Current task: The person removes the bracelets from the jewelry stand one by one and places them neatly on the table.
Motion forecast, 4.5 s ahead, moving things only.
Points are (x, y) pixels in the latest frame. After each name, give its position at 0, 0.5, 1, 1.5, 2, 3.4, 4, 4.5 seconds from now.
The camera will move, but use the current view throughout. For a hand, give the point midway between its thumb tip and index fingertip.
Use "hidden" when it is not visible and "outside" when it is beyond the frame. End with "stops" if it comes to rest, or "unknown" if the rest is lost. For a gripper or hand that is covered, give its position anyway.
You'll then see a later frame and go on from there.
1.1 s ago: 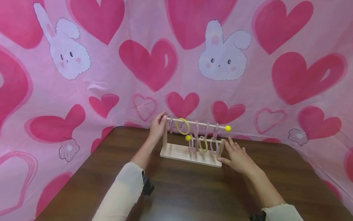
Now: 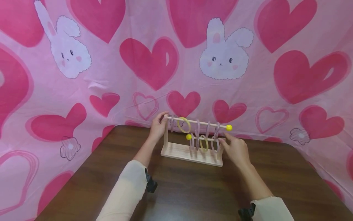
right hand: (223, 136) (220, 133) (217, 133) (216, 133) (214, 133) (216, 135) (220, 135) (222, 134)

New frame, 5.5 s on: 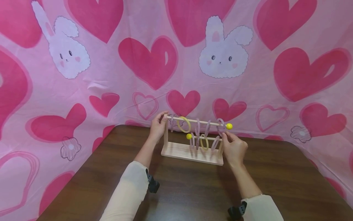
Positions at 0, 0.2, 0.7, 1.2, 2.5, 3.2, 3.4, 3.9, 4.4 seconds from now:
translucent lilac bangle: (221, 127) (222, 127) (226, 127) (228, 126) (237, 126) (236, 124) (233, 124) (224, 127) (218, 130)
right hand: (226, 133) (227, 133) (231, 132) (233, 133) (242, 133) (243, 131) (240, 131) (233, 133) (226, 135)

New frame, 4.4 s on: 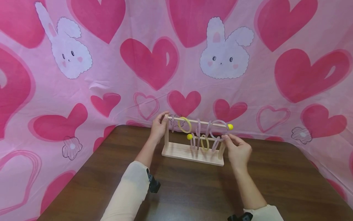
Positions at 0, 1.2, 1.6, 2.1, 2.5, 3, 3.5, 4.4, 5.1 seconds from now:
translucent lilac bangle: (219, 130) (207, 139) (203, 142) (196, 148) (190, 154) (185, 160) (182, 166) (176, 180) (178, 183)
right hand: (227, 135) (216, 143) (212, 147) (205, 152) (199, 157) (193, 163) (189, 168) (184, 180) (186, 182)

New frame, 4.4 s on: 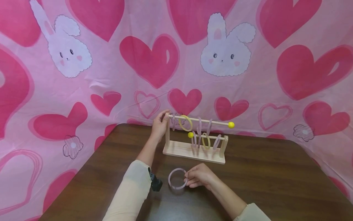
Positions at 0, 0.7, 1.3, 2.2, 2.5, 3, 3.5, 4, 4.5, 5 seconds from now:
right hand: (185, 178) (187, 180) (186, 177) (190, 178) (191, 177) (191, 171) (191, 163) (194, 155) (202, 146) (208, 142)

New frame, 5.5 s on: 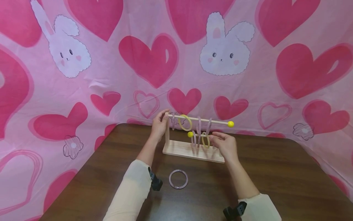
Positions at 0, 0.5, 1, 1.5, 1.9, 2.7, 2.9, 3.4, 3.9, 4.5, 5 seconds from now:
right hand: (211, 135) (209, 132) (208, 131) (208, 129) (210, 130) (211, 130) (211, 130) (212, 129) (213, 129) (215, 129) (217, 128)

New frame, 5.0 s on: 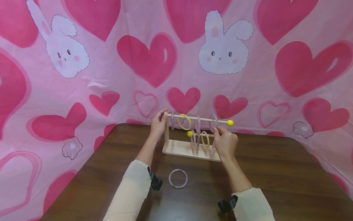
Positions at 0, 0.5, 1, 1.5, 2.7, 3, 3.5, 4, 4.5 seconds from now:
translucent lilac bangle: (213, 123) (216, 123) (218, 122) (222, 122) (229, 124) (231, 124) (234, 125) (239, 122) (240, 119)
right hand: (216, 127) (217, 128) (220, 127) (224, 127) (233, 128) (234, 129) (237, 129) (243, 128) (244, 126)

